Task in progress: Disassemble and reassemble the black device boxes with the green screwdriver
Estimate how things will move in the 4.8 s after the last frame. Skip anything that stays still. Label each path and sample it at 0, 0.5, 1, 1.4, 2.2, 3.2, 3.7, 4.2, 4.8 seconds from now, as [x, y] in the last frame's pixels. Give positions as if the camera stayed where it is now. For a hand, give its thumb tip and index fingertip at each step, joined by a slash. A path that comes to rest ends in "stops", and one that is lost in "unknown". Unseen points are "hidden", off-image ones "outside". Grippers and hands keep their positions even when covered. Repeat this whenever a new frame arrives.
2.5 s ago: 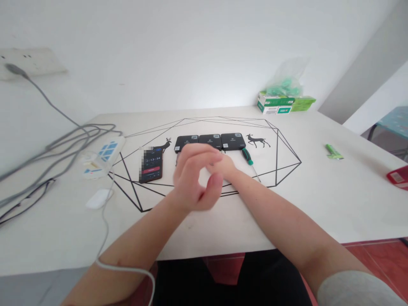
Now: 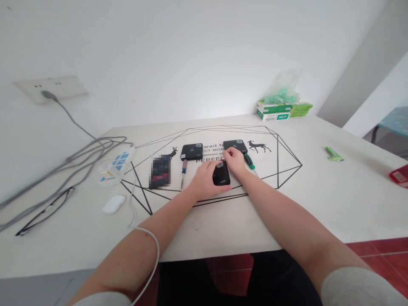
black device box: [220, 174] [215, 168] [218, 169] [217, 169] [218, 180] [220, 183] [224, 182] stops
green and black screwdriver: [251, 165] [251, 165] [251, 165] [251, 165] [251, 165] [251, 165] [247, 161] [244, 159] [239, 163]
left hand: [229, 188]/[222, 163] [224, 175]/[209, 151] [222, 174]/[209, 153] [223, 178]/[212, 150] [218, 195]/[216, 168] [214, 202]/[214, 168] [215, 203]/[216, 169] [216, 203]/[217, 168] [218, 204]/[217, 168]
right hand: [224, 152]/[226, 158] [219, 151]/[220, 161] [220, 177]/[214, 158] [222, 192]/[212, 155] [224, 198]/[210, 164] [225, 201]/[212, 170] [233, 161]/[237, 151] [242, 160]/[244, 154] [237, 163]/[239, 159]

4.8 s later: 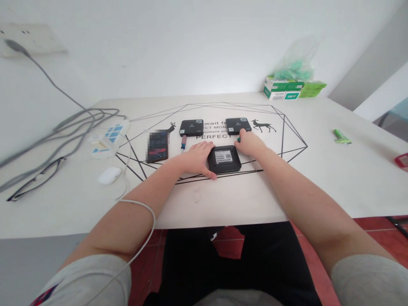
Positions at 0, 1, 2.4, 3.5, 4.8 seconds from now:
black device box: [224, 159] [224, 159] [230, 161] stops
green and black screwdriver: [241, 141] [243, 148] [230, 132] [223, 133] [221, 133]
right hand: [238, 141]/[240, 137] [236, 142]/[239, 139] [228, 125]/[233, 120] [229, 123]/[218, 121] [225, 130]/[217, 120]

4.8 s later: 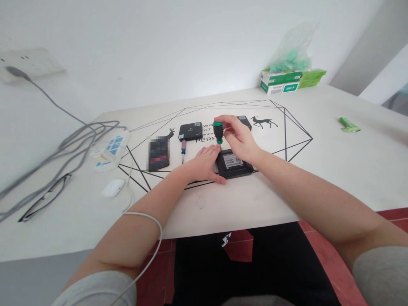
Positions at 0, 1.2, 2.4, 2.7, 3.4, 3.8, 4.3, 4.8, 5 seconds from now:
right hand: [224, 131]/[215, 122] [228, 128]/[219, 122] [232, 126]/[219, 120] [218, 135]/[223, 118] [220, 134]/[223, 116] [220, 135]/[220, 119] [228, 127]/[217, 115] [217, 136]/[218, 119] [223, 133]/[220, 116]

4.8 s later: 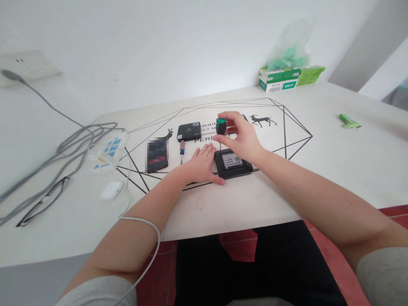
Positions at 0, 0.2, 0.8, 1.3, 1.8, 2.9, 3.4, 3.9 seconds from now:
green and black screwdriver: [221, 133] [222, 131] [222, 131] [225, 128] [230, 124] [228, 135] [222, 149] [221, 148]
left hand: [225, 183]/[215, 147] [226, 184]/[216, 147] [226, 184]/[216, 147] [226, 184]/[217, 147] [218, 152]/[216, 150] [212, 149]/[211, 148] unknown
right hand: [216, 136]/[216, 119] [221, 133]/[218, 115] [221, 132]/[215, 114] [224, 129]/[220, 109] [230, 124]/[235, 101] [223, 137]/[221, 121] [219, 150]/[213, 134] [220, 144]/[213, 135]

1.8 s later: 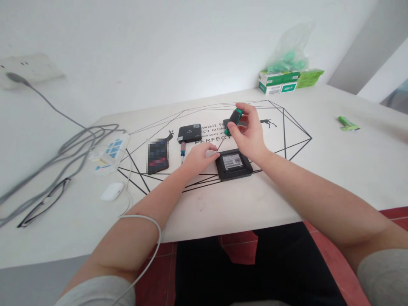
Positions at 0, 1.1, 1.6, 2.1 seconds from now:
green and black screwdriver: [231, 126] [228, 137] [223, 150] [222, 150]
right hand: [231, 126]/[236, 103] [224, 139]/[222, 123] [220, 151]/[214, 136] [221, 145]/[214, 136]

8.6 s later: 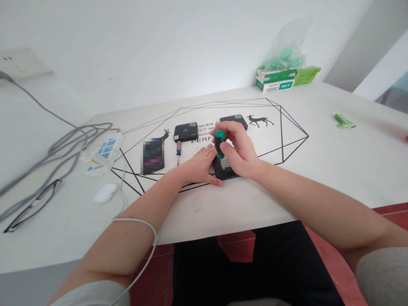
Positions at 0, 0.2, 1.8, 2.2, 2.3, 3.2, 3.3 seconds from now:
green and black screwdriver: [220, 147] [219, 148] [219, 144] [224, 137] [229, 130] [235, 125] [235, 124]
right hand: [223, 144]/[214, 129] [228, 139]/[211, 135] [215, 146]/[212, 131] [218, 140]/[220, 122] [223, 132]/[229, 113] [230, 125]/[235, 109] [231, 124]/[235, 109]

